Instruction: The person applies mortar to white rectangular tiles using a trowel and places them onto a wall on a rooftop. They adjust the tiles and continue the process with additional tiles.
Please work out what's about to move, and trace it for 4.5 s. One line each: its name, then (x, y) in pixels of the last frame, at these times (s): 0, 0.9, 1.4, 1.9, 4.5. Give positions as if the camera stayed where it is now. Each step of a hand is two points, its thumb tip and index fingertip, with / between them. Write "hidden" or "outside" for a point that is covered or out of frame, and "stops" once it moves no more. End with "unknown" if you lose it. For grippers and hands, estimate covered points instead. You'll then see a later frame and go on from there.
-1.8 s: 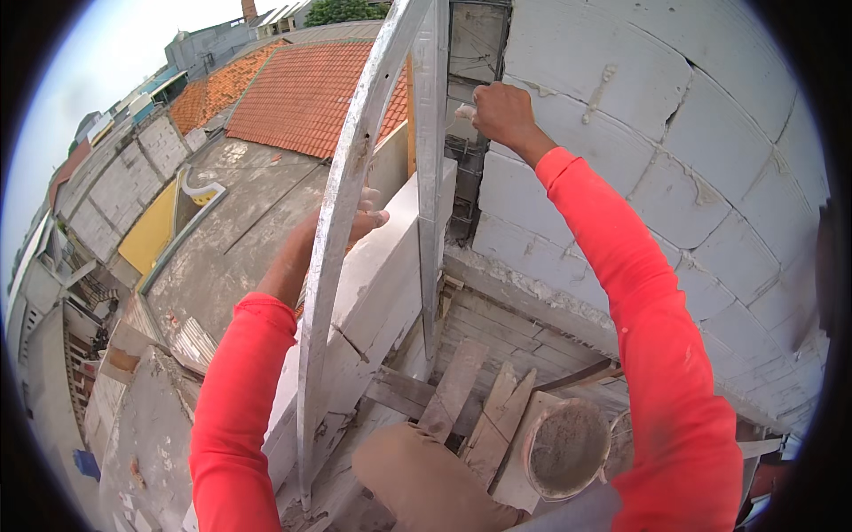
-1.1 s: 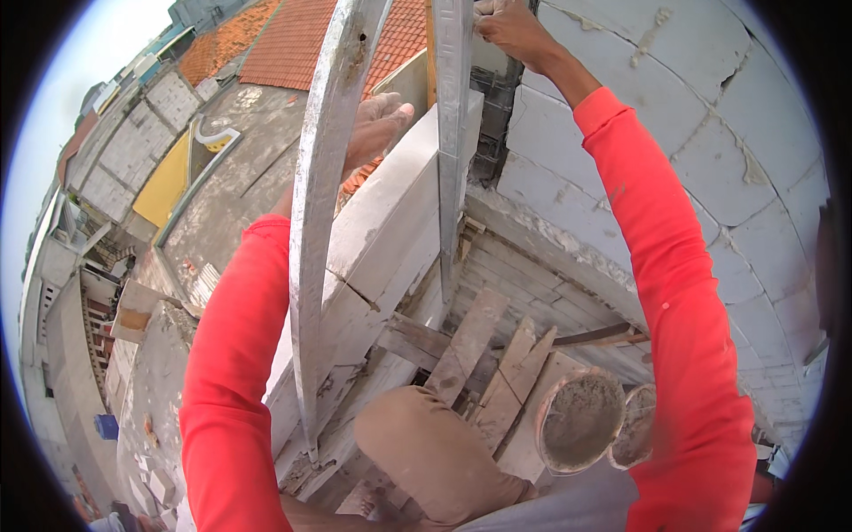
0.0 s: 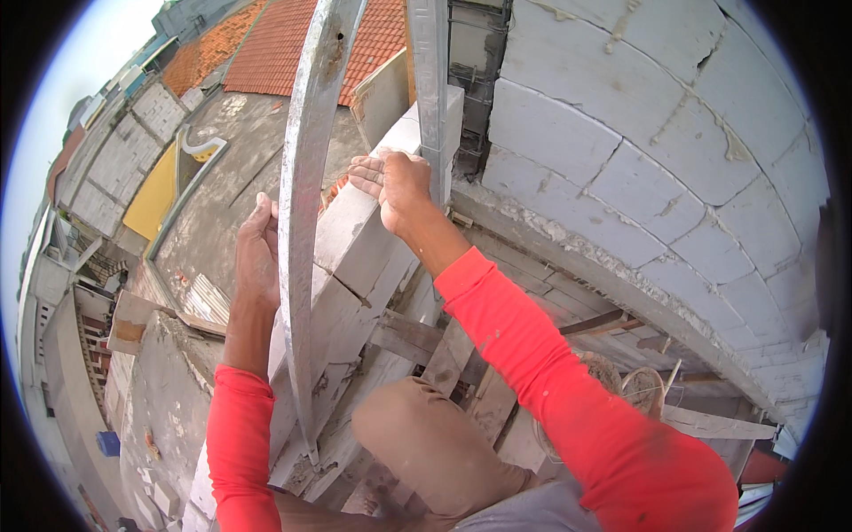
thin white string line: (333, 186) (288, 205) (346, 203) (349, 206) (446, 132)
left hand: (266, 200)/(288, 199) (235, 198)/(253, 227) (224, 164)/(265, 161) (286, 168)/(303, 164) (312, 247)/(313, 259)
right hand: (380, 150)/(369, 155) (346, 132)/(337, 137) (403, 214)/(387, 213) (441, 189)/(430, 189) unknown

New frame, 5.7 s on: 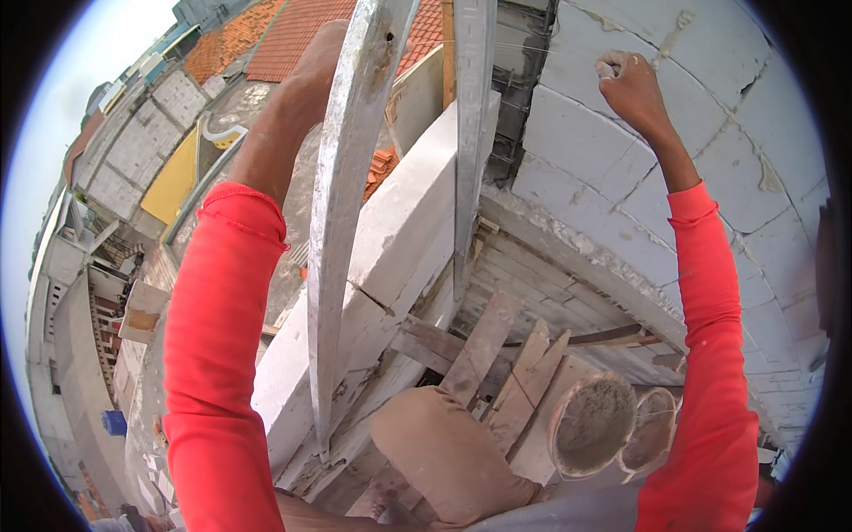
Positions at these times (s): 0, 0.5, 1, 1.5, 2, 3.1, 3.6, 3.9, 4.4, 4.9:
thin white string line: (539, 51) (547, 66) (551, 78) (549, 95) (500, 193) (406, 46) (450, 16) (496, 18) (504, 51) (492, 29)
left hand: (408, 42)/(397, 55) (438, 62)/(424, 73) (427, 62)/(416, 51) (437, 57)/(442, 40) (472, 75)/(467, 107) outside outside (438, 7)/(438, 9) (440, 11)/(449, 22) outside
right hand: (611, 77)/(616, 79) (653, 111)/(666, 131) (646, 149)/(658, 157) (664, 203)/(653, 180) (552, 206)/(540, 229) outside outside outside outside/(567, 9) (577, 6)/(559, 6)

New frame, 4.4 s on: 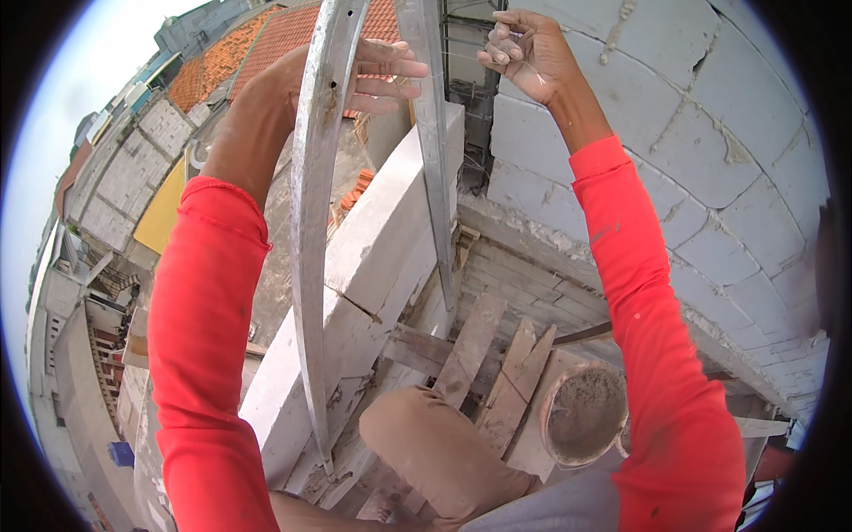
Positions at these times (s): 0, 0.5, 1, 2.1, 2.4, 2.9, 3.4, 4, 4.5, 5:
thin white string line: (450, 73) (437, 56) (448, 63) (411, 75) (373, 62) (420, 48) (416, 27) (366, 18) (545, 68) (402, 19)
left hand: (387, 47)/(400, 54) (323, 29)/(352, 37) (274, 26)/(272, 45) (314, 30)/(334, 40) (228, 56)/(238, 56) (255, 6)/(257, 7) outside (346, 0)/outside outside outside
right hand: (507, 10)/(506, 24) (517, 19)/(501, 21) (564, 50)/(541, 50) (327, 91)/(314, 101) (451, 33)/(441, 34) outside/(358, 23) outside (375, 30)/(379, 28) (385, 32)/(400, 12) (381, 3)/outside

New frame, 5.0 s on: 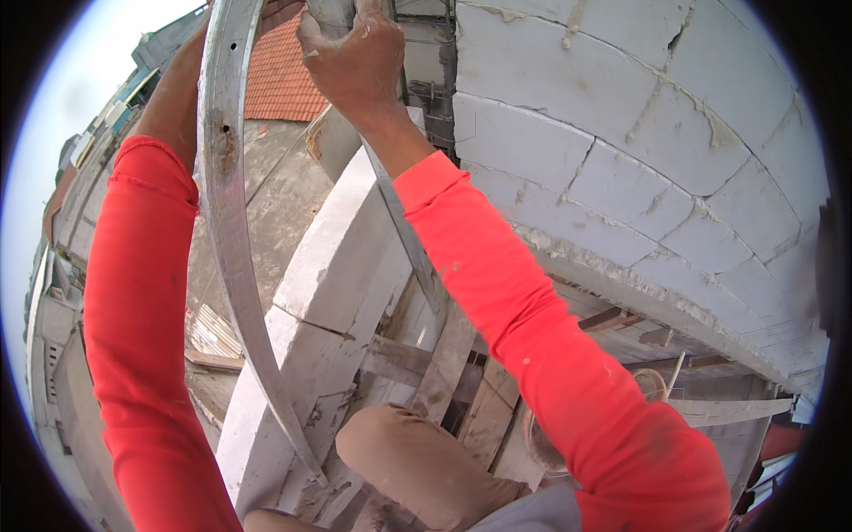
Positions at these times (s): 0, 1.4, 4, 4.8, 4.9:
thin white string line: (333, 27) outside outside stops
left hand: outside outside outside (332, 522)/(332, 523) (348, 526)/(347, 527)
right hand: (305, 14)/(344, 3) (523, 18)/(506, 25) (400, 376)/(401, 360) (284, 501)/(274, 500) (302, 495)/(291, 492)

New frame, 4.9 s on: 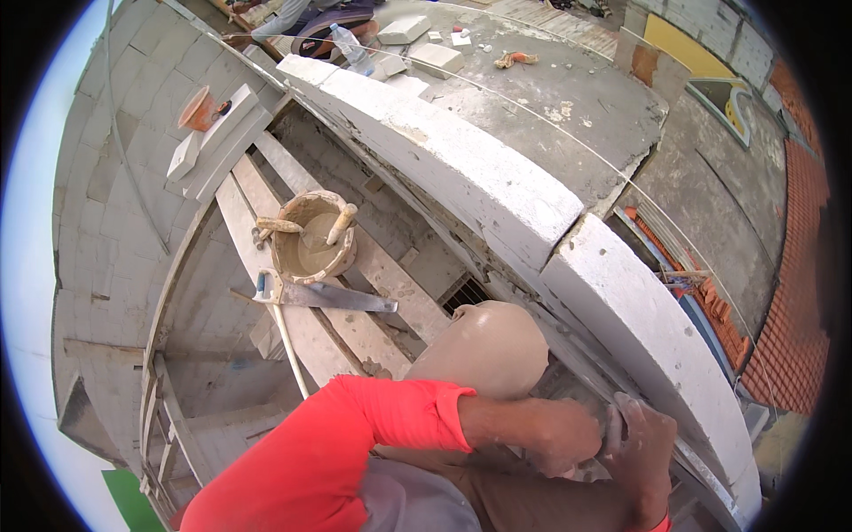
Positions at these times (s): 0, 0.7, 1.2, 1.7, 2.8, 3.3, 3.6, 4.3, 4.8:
left hand: (561, 472)/(551, 457) outside (391, 473)/(415, 478) (255, 468)/(260, 474) outside (198, 521)/(216, 523) (175, 496)/(194, 497) (133, 441)/(150, 443) (161, 482)/(179, 487)
right hand: (613, 422)/(619, 405) (553, 481)/(564, 472) outside unknown

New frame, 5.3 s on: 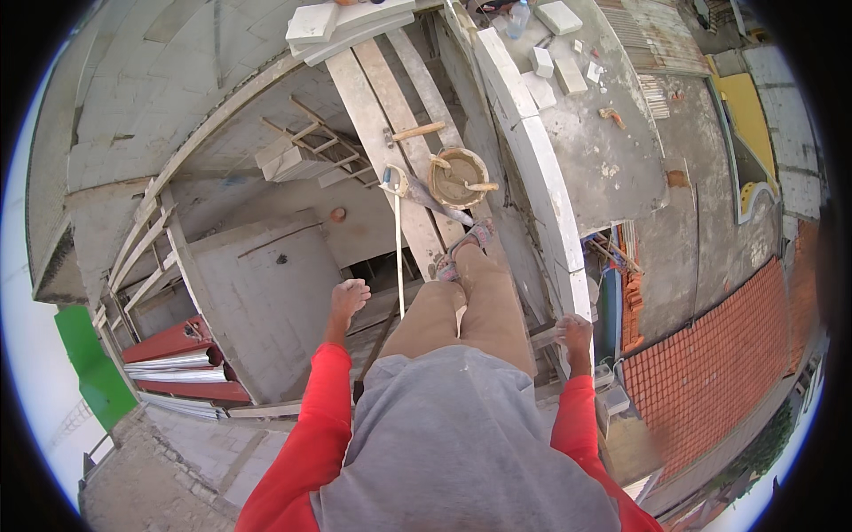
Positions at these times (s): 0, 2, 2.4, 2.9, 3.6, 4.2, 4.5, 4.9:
square white concrete block: (313, 24) (313, 24) (313, 24) (313, 25) (336, 40) (479, 140) (521, 198) (562, 295)
left hand: (358, 283)/(363, 282) (333, 107)/(335, 112) (324, 52)/(326, 71) (304, 33)/(310, 46) (318, 45)/(321, 60) (442, 149)/(425, 166) (476, 193)/(449, 197) (527, 210)/(538, 183)
right hand: (567, 323)/(563, 314) (514, 189)/(522, 186) (507, 122)/(529, 103) (508, 123)/(531, 105) (502, 121)/(525, 108) (509, 170)/(489, 176) (529, 226)/(520, 224) (543, 304)/(541, 319)

